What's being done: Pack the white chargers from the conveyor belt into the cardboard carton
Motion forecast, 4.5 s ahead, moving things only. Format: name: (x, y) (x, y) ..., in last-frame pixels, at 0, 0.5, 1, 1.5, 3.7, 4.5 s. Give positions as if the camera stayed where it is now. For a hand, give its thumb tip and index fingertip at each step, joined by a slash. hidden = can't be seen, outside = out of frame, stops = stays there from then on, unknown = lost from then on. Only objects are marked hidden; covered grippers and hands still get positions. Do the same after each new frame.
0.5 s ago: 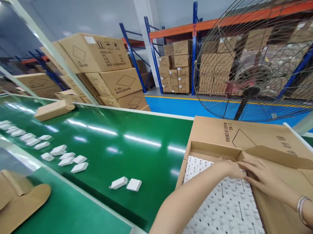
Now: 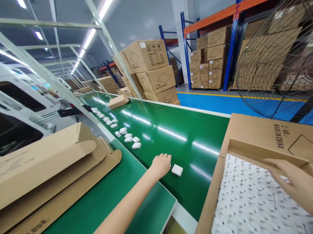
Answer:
white charger: (170, 166) (168, 165) (178, 181) (201, 173) hidden hidden
white charger: (177, 170) (176, 172) (201, 187) (231, 173) hidden hidden
pair of white chargers: (136, 143) (136, 143) (136, 143) (136, 143) (149, 149) (187, 164)
left hand: (167, 165)/(173, 161) (163, 167)/(169, 163) (176, 182)/(181, 174) (198, 173)/(200, 165) (148, 148)/(150, 148) (186, 158)/(202, 168)
right hand: (267, 170)/(263, 162) (173, 171)/(176, 168) (208, 178)/(203, 183) (235, 174)/(235, 168) (241, 142)/(232, 140) (242, 175)/(240, 163)

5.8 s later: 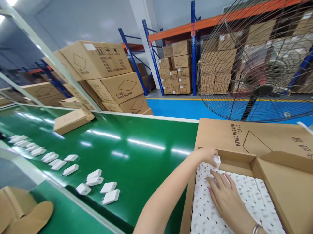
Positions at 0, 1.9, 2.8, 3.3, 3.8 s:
white charger: (111, 196) (135, 199) outside (226, 163) hidden
white charger: (109, 187) hidden outside (239, 164) hidden
left hand: (217, 168)/(218, 158) (104, 198)/(121, 199) outside/(191, 233) (231, 169)/(229, 163) (160, 186)/(167, 180)

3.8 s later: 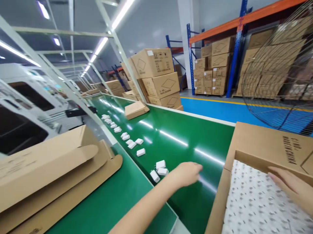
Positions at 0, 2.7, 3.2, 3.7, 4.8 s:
white charger: (160, 164) (160, 164) (160, 164) (194, 193) outside
white charger: (141, 152) (141, 152) (155, 165) (160, 188) (292, 197)
left hand: (197, 174)/(203, 172) (296, 184)/(287, 182) (160, 168)/(158, 164) (184, 192)/(185, 178) (282, 214)/(271, 189)

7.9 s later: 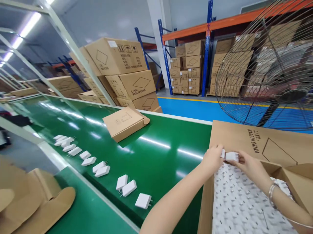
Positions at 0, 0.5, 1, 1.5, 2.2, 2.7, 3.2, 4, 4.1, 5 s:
white charger: (143, 201) (143, 201) (143, 201) (166, 220) outside (222, 192) (248, 162) hidden hidden hidden
white charger: (129, 188) (129, 188) (135, 193) (152, 227) outside (192, 206) hidden hidden hidden hidden
white charger: (122, 182) (122, 182) (122, 182) (122, 182) (122, 182) (122, 182) (122, 182) (122, 182) (122, 182) outside
white charger: (102, 171) (102, 171) (102, 171) (102, 171) (102, 171) (102, 171) (102, 171) (130, 188) (129, 190) outside
left hand: (223, 159)/(224, 152) (199, 159)/(205, 151) (131, 198)/(136, 187) (157, 232)/(159, 211) outside (201, 222)/(197, 187) (232, 161)/(237, 158) (123, 194)/(139, 184) (119, 199)/(133, 187) outside
right hand: (231, 159)/(232, 154) (226, 156)/(222, 150) (162, 196)/(165, 193) (177, 219)/(171, 202) outside/(173, 232) (227, 200)/(218, 177) (248, 163)/(244, 157) unknown

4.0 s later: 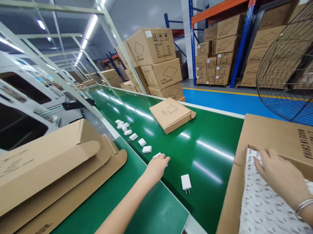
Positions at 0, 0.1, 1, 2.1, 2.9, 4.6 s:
white charger: (186, 182) (186, 182) (225, 218) outside hidden hidden
white charger: (165, 162) (164, 164) (203, 213) (302, 170) hidden hidden
white charger: (157, 156) (157, 156) (157, 156) (157, 156) (157, 156) outside
white charger: (147, 149) (147, 149) (147, 149) (147, 149) (147, 149) outside
left hand: (161, 165)/(171, 161) (157, 168)/(166, 163) (210, 223)/(214, 205) (297, 181)/(293, 164) (191, 158)/(201, 156) (307, 213)/(297, 199)

